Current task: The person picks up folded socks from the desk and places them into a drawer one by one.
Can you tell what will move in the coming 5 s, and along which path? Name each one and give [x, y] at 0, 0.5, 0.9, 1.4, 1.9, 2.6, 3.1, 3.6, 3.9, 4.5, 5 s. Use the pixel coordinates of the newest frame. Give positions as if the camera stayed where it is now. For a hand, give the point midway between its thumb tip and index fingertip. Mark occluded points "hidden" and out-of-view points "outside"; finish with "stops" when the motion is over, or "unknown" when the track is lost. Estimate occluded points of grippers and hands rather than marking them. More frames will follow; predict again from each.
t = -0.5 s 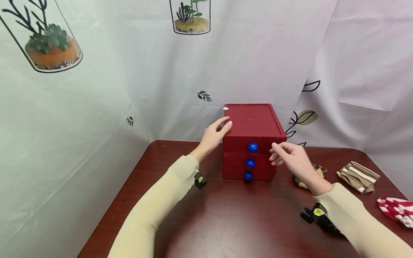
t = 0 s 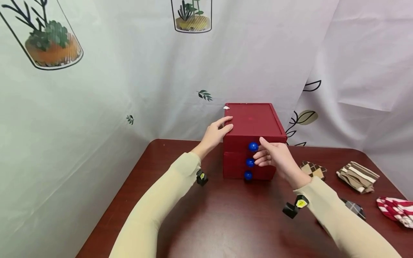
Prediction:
red drawer with blue knob: [254, 145] [253, 144] [254, 146] [254, 151] [255, 157] [257, 168] [260, 176] stops
right hand: [256, 145] [250, 146] [250, 148] [250, 154] [252, 162] [253, 174] [256, 182] [268, 186] [283, 187] [335, 182] [352, 189]

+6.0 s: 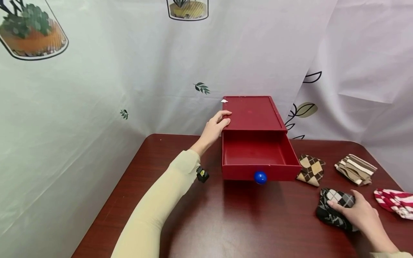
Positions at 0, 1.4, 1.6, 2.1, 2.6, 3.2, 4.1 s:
black and gray argyle socks: [338, 208] [337, 196] [342, 192] [351, 177] [350, 157] [329, 140] [273, 136]
right hand: [345, 197] [342, 182] [349, 179] [361, 162] [360, 140] [337, 125] [276, 118]

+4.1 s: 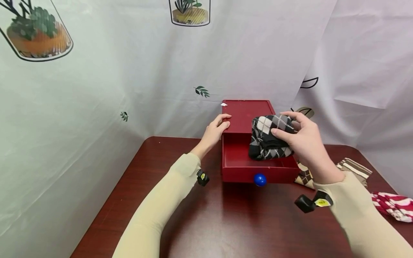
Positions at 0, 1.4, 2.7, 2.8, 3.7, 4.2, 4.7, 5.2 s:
black and gray argyle socks: [273, 137] [241, 152] stops
right hand: [275, 121] [239, 144] [264, 129] [270, 127] [310, 128] [313, 135] [316, 141] [316, 150]

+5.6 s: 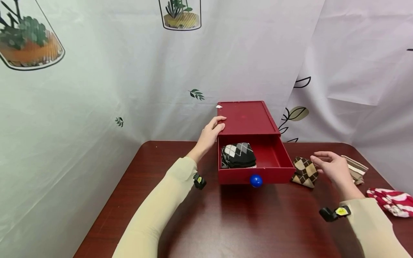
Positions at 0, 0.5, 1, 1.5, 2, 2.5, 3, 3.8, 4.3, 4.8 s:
brown and tan argyle socks: [305, 172] [305, 172] [304, 172] [304, 171] [303, 171] [305, 171] [309, 169] [313, 158] [314, 148] [313, 141]
right hand: [311, 156] [316, 163] [311, 168] [305, 168] [303, 169] [306, 169] [313, 164] [320, 152] [321, 141] [320, 134]

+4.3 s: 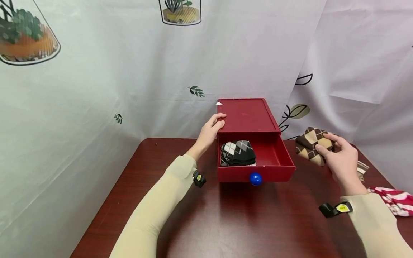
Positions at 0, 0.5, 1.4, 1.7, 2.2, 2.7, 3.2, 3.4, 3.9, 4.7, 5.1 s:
brown and tan argyle socks: [315, 146] [314, 139] [291, 133] [279, 135] [262, 145] [257, 148] [257, 149] [257, 150] stops
right hand: [322, 139] [321, 132] [299, 125] [286, 127] [267, 141] [260, 147] [260, 149] [261, 149] [266, 140] [269, 171] [260, 185]

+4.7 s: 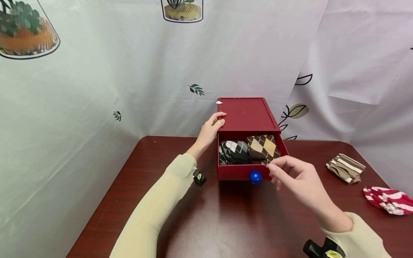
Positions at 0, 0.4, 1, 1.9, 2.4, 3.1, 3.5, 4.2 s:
red drawer with blue knob: [256, 173] [256, 173] [255, 173] [251, 154] [249, 146] [249, 140] stops
right hand: [269, 169] [259, 184] [251, 180] [248, 158] [246, 150] [245, 142] [249, 147] [240, 158]

